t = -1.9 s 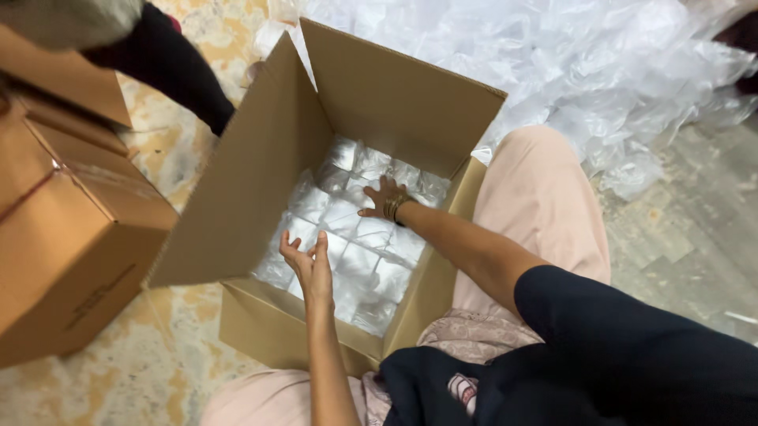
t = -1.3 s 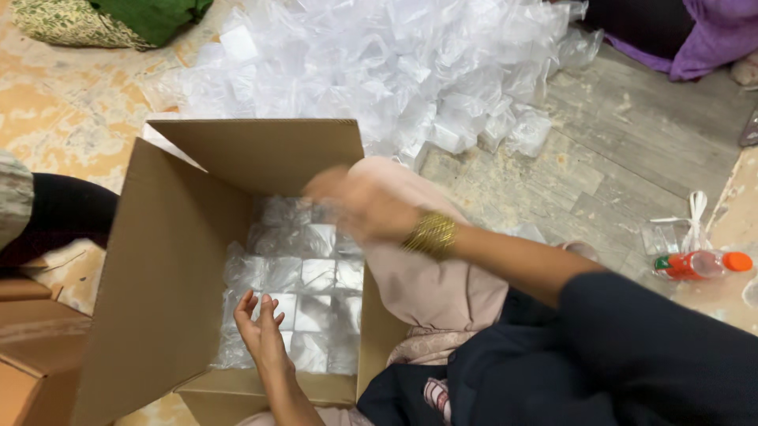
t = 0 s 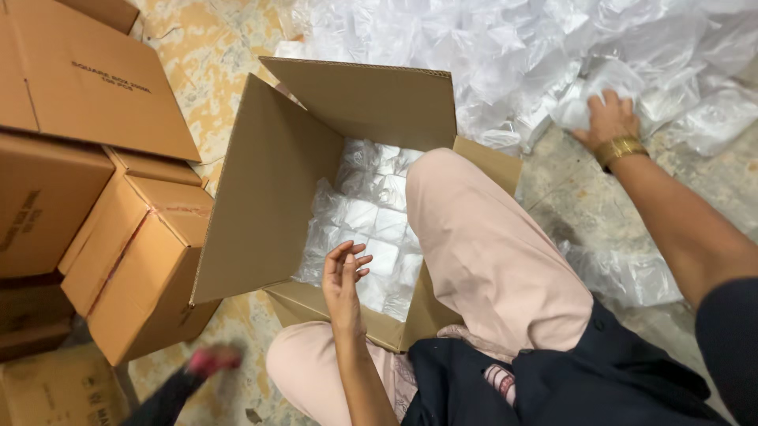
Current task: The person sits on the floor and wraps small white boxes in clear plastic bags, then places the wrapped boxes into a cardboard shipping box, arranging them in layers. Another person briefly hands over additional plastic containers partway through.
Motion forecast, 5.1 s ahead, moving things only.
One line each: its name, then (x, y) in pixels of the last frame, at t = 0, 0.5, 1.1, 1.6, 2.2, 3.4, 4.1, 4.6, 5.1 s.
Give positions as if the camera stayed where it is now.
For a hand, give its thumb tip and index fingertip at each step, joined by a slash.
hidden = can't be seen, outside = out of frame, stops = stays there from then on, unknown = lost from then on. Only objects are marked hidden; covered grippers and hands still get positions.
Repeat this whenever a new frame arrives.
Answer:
small white box in clear bag: (596, 97) (431, 220) (315, 300) (278, 255) (278, 294) (323, 146) (347, 167) hidden hidden
small white box in clear bag: hidden (578, 103) (578, 103) (555, 140) (340, 186) (311, 201) (311, 201) hidden hidden
small white box in clear bag: (598, 270) (598, 270) (598, 270) (598, 270) hidden hidden hidden hidden (541, 268)
left hand: (351, 255)/(351, 242) (429, 236)/(405, 194) (303, 315)/(302, 297) (260, 276)/(260, 258) (269, 314)/(259, 308) (301, 275)/(260, 282) (311, 278)/(272, 280) (307, 271)/(272, 270) (302, 265)/(297, 255)
right hand: (563, 131)/(585, 98) (485, 274)/(461, 228) (557, 152)/(575, 108) (555, 128)/(580, 95) (336, 184)/(325, 162) (317, 149)/(325, 125) (340, 194)/(344, 157) (338, 280)/(321, 253) (552, 294)/(545, 241)

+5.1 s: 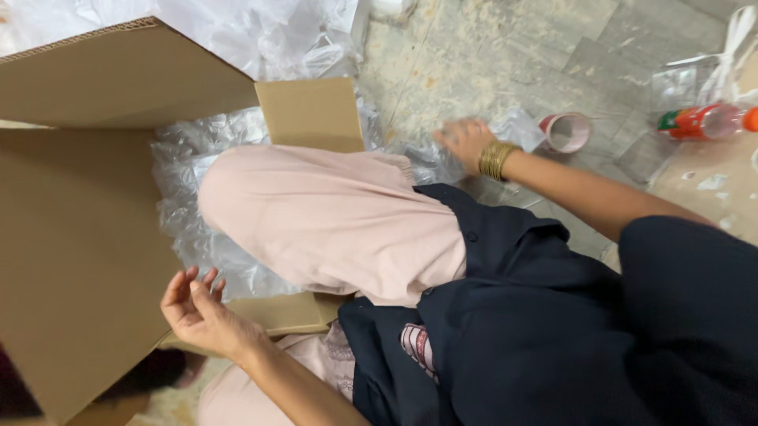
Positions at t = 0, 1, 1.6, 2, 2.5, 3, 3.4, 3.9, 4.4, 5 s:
small white box in clear bag: (436, 156) (142, 344) (197, 306) (181, 294) (230, 236) (223, 127) (221, 136) hidden hidden hidden
small white box in clear bag: (516, 130) (481, 94) (217, 118) (268, 120) (251, 135) hidden hidden hidden hidden hidden
left hand: (194, 282)/(182, 276) (122, 369)/(106, 337) (196, 303)/(186, 303) (183, 291)/(173, 289) (237, 218)/(219, 227) (220, 290)/(180, 327) (223, 293)/(182, 321) (236, 346)/(202, 375) (223, 362)/(190, 393) (203, 366)/(174, 397)
right hand: (459, 170)/(435, 124) (471, 107)/(494, 58) (244, 133)/(209, 129) (315, 152)/(273, 123) (275, 231)/(196, 218) (246, 146)/(187, 111) (244, 164)/(237, 115) (310, 47)/(303, 31) (347, 173)/(329, 163) (338, 55)/(315, 31)

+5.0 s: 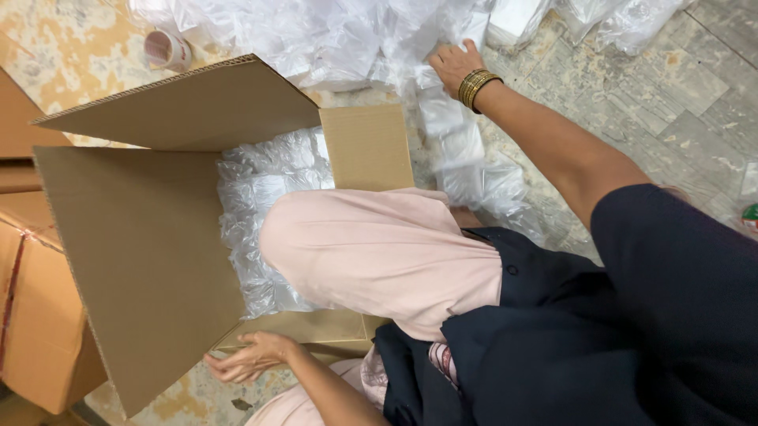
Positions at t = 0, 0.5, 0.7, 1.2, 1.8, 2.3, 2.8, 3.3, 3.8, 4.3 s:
small white box in clear bag: (448, 35) (389, 119) (336, 240) (331, 252) (341, 261) (349, 268) (342, 271) (346, 264) (356, 263) (358, 270)
left hand: (235, 333)/(204, 355) (292, 234)/(251, 212) (322, 256)/(270, 194) (297, 234)/(313, 200) (339, 276)/(300, 221) (348, 275)/(306, 237) (331, 288)/(299, 237) (342, 274)/(301, 225) (356, 275)/(306, 229) (343, 289)/(302, 228)
right hand: (445, 84)/(432, 58) (435, 127)/(425, 94) (372, 223)/(350, 182) (384, 293)/(343, 220) (370, 241)/(350, 211) (390, 311)/(346, 219) (378, 285)/(348, 223) (374, 252)/(350, 212) (390, 308)/(352, 226) (391, 315)/(352, 235)

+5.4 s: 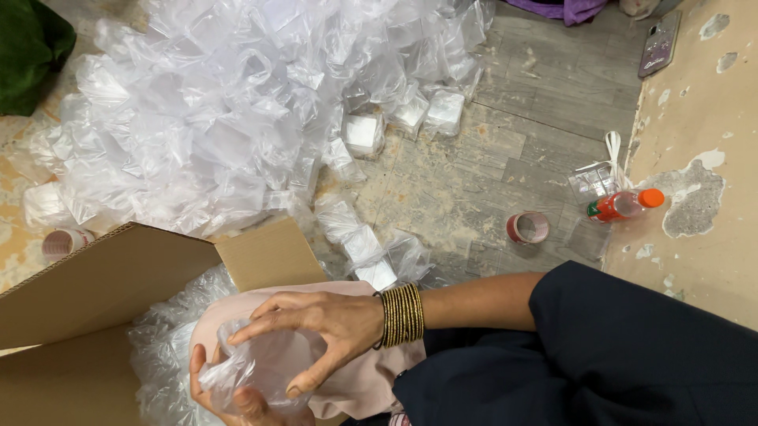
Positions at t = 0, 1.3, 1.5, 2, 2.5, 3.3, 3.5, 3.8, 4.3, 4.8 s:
small white box in clear bag: (261, 367) (269, 334) (271, 339) (274, 334) (278, 334) outside (236, 395) (275, 359) (294, 326) (305, 289)
small white box in clear bag: (339, 218) (339, 218) (339, 218) (339, 218) (339, 218) (339, 218) (331, 213) (339, 210) (361, 191) (385, 169)
left hand: (239, 389)/(194, 352) (247, 347)/(215, 310) (271, 345)/(235, 311) (269, 357)/(229, 327) (277, 358)/(229, 332) outside (220, 419)/(227, 390) (255, 377)/(266, 357) (282, 346)/(292, 324) (291, 311)/(300, 293)
right hand: (301, 396)/(245, 341) (318, 366)/(268, 336) (326, 361)/(264, 327) (320, 365)/(265, 307) (319, 364)/(269, 311) (332, 204)/(320, 186) (331, 230)/(316, 205) (341, 236)/(321, 213) (342, 224)/(337, 202) (377, 154)/(380, 151)

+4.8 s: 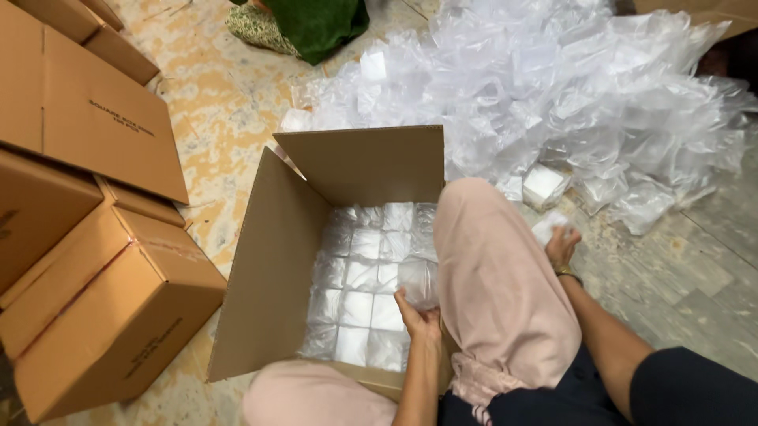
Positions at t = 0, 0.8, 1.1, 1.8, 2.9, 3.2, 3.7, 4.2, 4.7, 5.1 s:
small white box in clear bag: (418, 282) (299, 289) (303, 272) (311, 249) (329, 267) (337, 289) (333, 287) (317, 279) (312, 251) (313, 239)
small white box in clear bag: (551, 228) (352, 189) (360, 200) (366, 208) hidden hidden (356, 210) stops
left hand: (400, 290)/(411, 282) (280, 307)/(291, 294) (282, 289)/(295, 275) (291, 262)/(301, 252) (318, 273)/(318, 255) (320, 271)/(331, 255) (306, 271)/(325, 263) (308, 271)/(295, 261) (284, 256)/(296, 234) (296, 251)/(293, 228)
right hand: (554, 211)/(554, 211) (362, 233)/(335, 211) (354, 229)/(333, 207) (360, 238)/(344, 205) (347, 255)/(339, 239) (340, 276)/(328, 261) (330, 296)/(327, 273) (335, 267)/(343, 259) (336, 245)/(336, 217) (328, 226)/(327, 203)

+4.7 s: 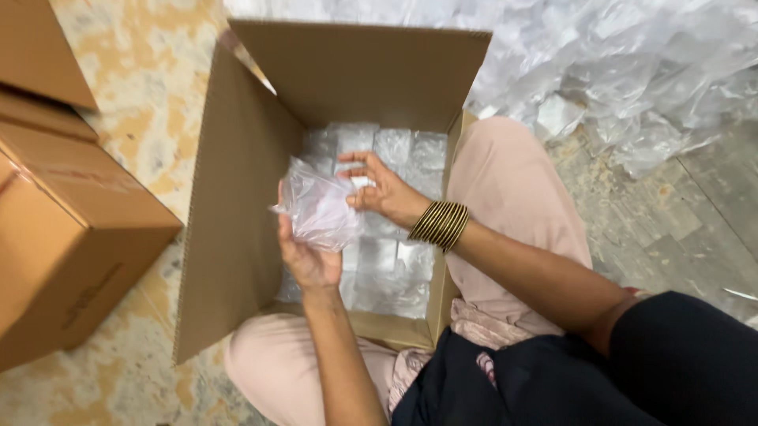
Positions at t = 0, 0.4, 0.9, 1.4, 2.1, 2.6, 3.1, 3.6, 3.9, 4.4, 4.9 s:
small white box in clear bag: (317, 209) (319, 195) (319, 186) (318, 206) (320, 226) (325, 229) (336, 229) (334, 227) (349, 233) (344, 230) (335, 224)
left hand: (284, 221)/(290, 184) (301, 215)/(285, 175) (311, 200)/(288, 174) (283, 214)/(276, 186) (309, 227)/(281, 204) (293, 237)/(311, 210) (325, 233)/(316, 205) (314, 231)/(306, 201) (327, 233)/(320, 203) (319, 229)/(319, 205) (304, 218)/(305, 202)
right hand: (349, 202)/(344, 161) (341, 180)/(333, 143) (332, 213)/(328, 159) (343, 196)/(328, 169) (342, 257)/(327, 189) (352, 274)/(323, 194) (342, 245)/(327, 193) (337, 237)/(324, 191) (359, 246)/(340, 199) (351, 250)/(338, 200) (337, 242)/(319, 197)

